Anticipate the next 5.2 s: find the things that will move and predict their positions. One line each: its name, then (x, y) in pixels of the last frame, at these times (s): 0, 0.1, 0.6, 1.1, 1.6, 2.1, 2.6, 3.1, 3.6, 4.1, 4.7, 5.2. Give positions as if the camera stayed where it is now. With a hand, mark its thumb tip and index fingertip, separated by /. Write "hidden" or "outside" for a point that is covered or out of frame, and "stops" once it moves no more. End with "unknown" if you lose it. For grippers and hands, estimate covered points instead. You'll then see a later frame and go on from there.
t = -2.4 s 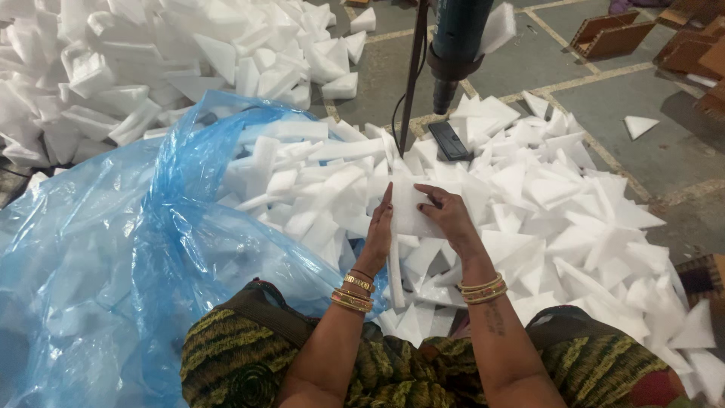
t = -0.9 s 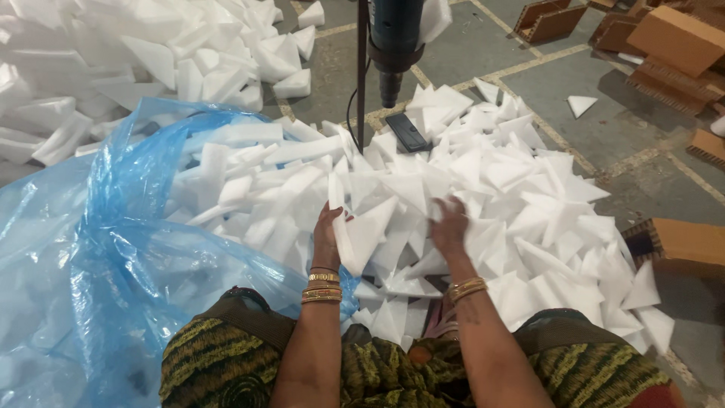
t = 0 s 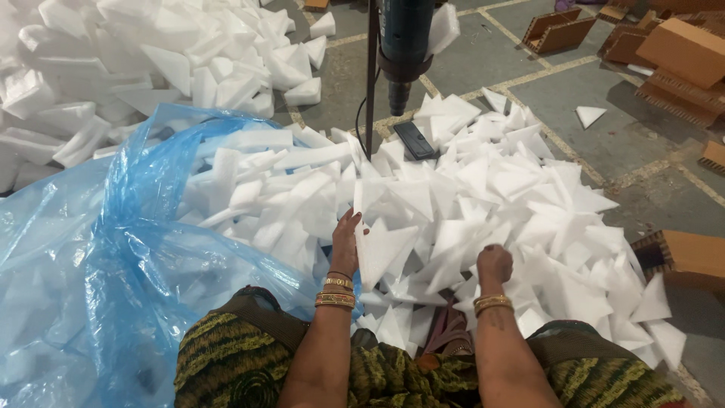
white foam corner piece: (379, 244) (380, 245) (379, 248) (379, 251) (377, 249) (375, 252) (382, 252) (389, 251) (391, 244) (398, 185) (384, 229) (387, 241)
white foam triangle: (489, 240) (496, 225) (396, 205) (391, 209) (394, 213) (399, 223) (398, 223) (401, 222) (402, 215) (411, 156) (392, 199) (392, 213)
left hand: (359, 215)/(357, 208) (358, 214)/(357, 207) (363, 212)/(363, 199) (371, 213)/(365, 193) (360, 214)/(356, 198) (364, 215)/(365, 203) (373, 219)/(373, 205) (375, 218)/(378, 204) (375, 211)/(379, 199) (381, 139)/(390, 145) (366, 198)/(366, 180) (380, 217)/(368, 192)
right hand: (488, 249)/(486, 246) (494, 237)/(492, 231) (421, 216)/(413, 199) (409, 219)/(403, 208) (409, 217)/(407, 204) (404, 225)/(401, 211) (403, 221)/(399, 206) (406, 220)/(402, 205) (406, 210)/(401, 196) (415, 144)/(409, 133) (397, 193)/(388, 176) (397, 212)/(388, 191)

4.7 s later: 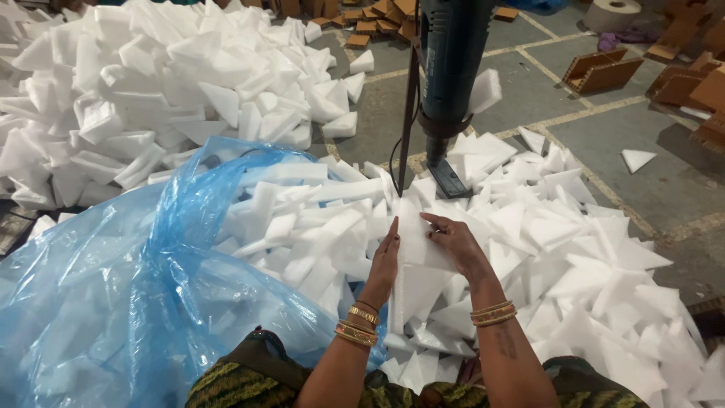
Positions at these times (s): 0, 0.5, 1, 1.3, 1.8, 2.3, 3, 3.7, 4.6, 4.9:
white foam corner piece: (413, 272) (416, 286) (414, 294) (404, 292) (419, 258) (420, 270) (418, 282) (424, 259) (427, 220) (414, 257)
white foam triangle: (424, 240) (423, 257) (427, 266) hidden hidden hidden hidden hidden hidden hidden
left hand: (397, 239)/(398, 219) (410, 261)/(400, 233) (411, 273)/(407, 244) (391, 260)/(415, 260) (386, 261)/(401, 258) (411, 274)/(403, 241) (416, 282)/(411, 245) (419, 255)/(417, 224) (421, 218)/(421, 188) (413, 249)/(413, 218)
right hand: (429, 236)/(421, 217) (428, 255)/(420, 232) (428, 256)/(421, 234) (448, 247)/(432, 237) (466, 239)/(459, 232) (452, 241)/(450, 227) (433, 242)/(422, 238) (438, 217)/(427, 220) (441, 184)/(427, 176) (429, 214)/(414, 204)

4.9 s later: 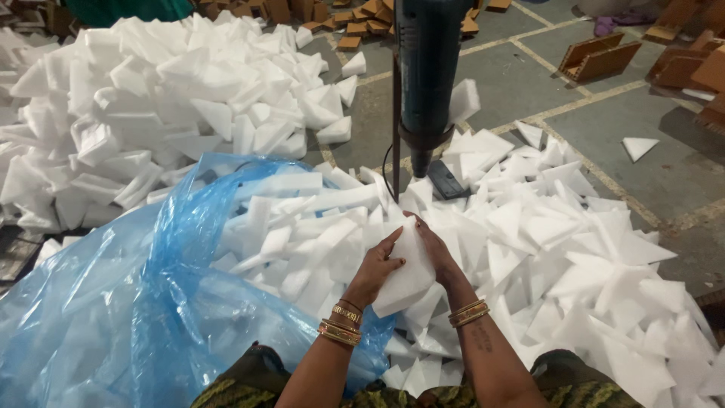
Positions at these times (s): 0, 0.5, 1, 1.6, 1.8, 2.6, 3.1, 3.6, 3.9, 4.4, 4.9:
white foam corner piece: (406, 270) (393, 287) (398, 300) (370, 269) (366, 263) (397, 271) (402, 284) (405, 279) (406, 279) (411, 265) (406, 189)
left hand: (404, 262)/(403, 229) (397, 296)/(393, 246) (404, 313)/(410, 259) (366, 261)/(356, 225) (331, 246)/(343, 224) (390, 280)/(384, 241) (399, 295)/(394, 252) (410, 293)/(393, 251) (410, 296)/(395, 251) (410, 273)/(402, 235) (402, 191)/(396, 159)
right hand: (419, 224)/(404, 214) (412, 230)/(389, 222) (434, 222)/(394, 215) (383, 270)/(379, 240) (373, 286)/(370, 243) (421, 246)/(412, 232) (418, 249)/(410, 235) (415, 246)/(406, 234) (417, 246)/(406, 235) (426, 228)/(414, 217) (423, 154)/(412, 153)

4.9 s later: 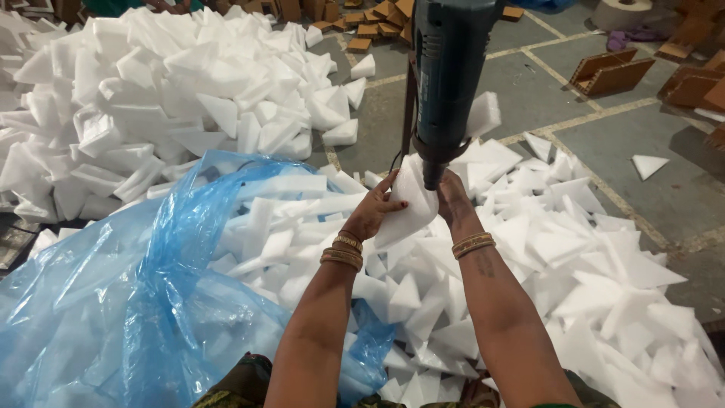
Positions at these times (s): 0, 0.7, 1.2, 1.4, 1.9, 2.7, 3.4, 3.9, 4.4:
white foam corner piece: (410, 202) (406, 286) (392, 304) (392, 309) (390, 311) (397, 294) (398, 286) (400, 282) (412, 206)
left hand: (406, 205)/(400, 171) (405, 295)/(398, 249) (398, 317)/(388, 261) (399, 324)/(390, 267) (397, 321)/(394, 269) (363, 287)/(364, 280) (366, 282)/(364, 273) (380, 286)/(379, 284) (405, 219)/(402, 219)
right hand: (429, 167)/(417, 165) (416, 250)/(404, 234) (408, 260)/(393, 244) (408, 261)/(393, 245) (417, 256)/(396, 262) (445, 250)/(416, 249) (444, 247)/(416, 247) (433, 253)/(418, 249) (452, 248)/(437, 249)

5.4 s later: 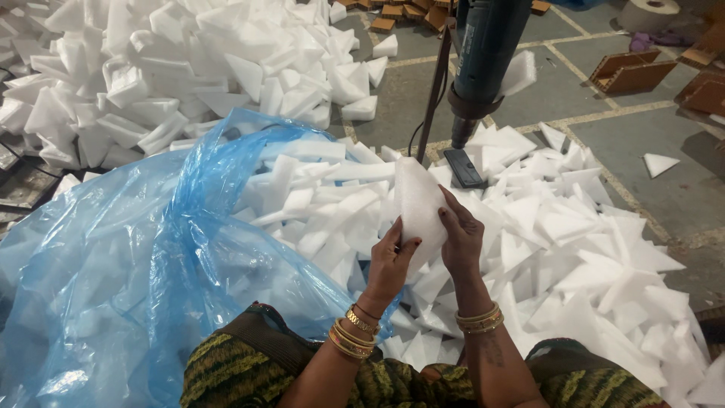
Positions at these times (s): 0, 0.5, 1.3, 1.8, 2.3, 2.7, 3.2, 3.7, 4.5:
white foam corner piece: (419, 212) (421, 211) (416, 212) (415, 213) (414, 214) (411, 215) (407, 219) hidden hidden
left hand: (417, 238)/(408, 213) (415, 236)/(404, 213) (415, 234)/(403, 214) (415, 235)/(402, 217) (407, 233)/(400, 216) (400, 231)/(395, 215) (398, 236)/(388, 223) (281, 121)/(233, 98) (343, 256)/(332, 245)
right hand: (443, 211)/(442, 192) (464, 202)/(439, 190) (437, 220)/(434, 196) (441, 213)/(432, 198) (464, 204)/(430, 195) (463, 203)/(428, 195) (457, 205)/(432, 208) (444, 233)/(438, 234) (478, 269)/(498, 259)

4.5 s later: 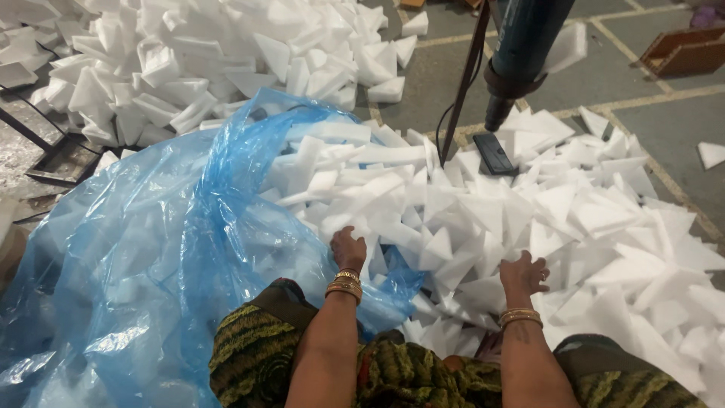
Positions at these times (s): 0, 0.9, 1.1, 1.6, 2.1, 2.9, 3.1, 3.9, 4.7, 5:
long white foam strip: hidden (393, 220) (398, 213) (398, 233) (400, 242) (424, 249) (425, 249) (430, 244) stops
white foam triangle: hidden (485, 271) (475, 251) (441, 215) (425, 228) (451, 228) (463, 219) (459, 224) (457, 217) (461, 217)
left hand: (362, 239)/(353, 228) (402, 239)/(380, 209) (408, 213)/(387, 185) (380, 199)/(388, 192) (392, 201)/(398, 186) (412, 202)/(433, 201) (418, 203)/(426, 193) (424, 205)/(428, 190) (423, 203)/(424, 187) (428, 203)/(430, 187)
right hand: (501, 260)/(523, 252) (499, 270)/(525, 252) (482, 245)/(511, 222) (465, 213)/(473, 206) (431, 236)/(428, 213) (471, 229)/(461, 218) (491, 226)/(475, 224) (475, 227)/(469, 213) (467, 221)/(461, 201) (471, 219)/(464, 199)

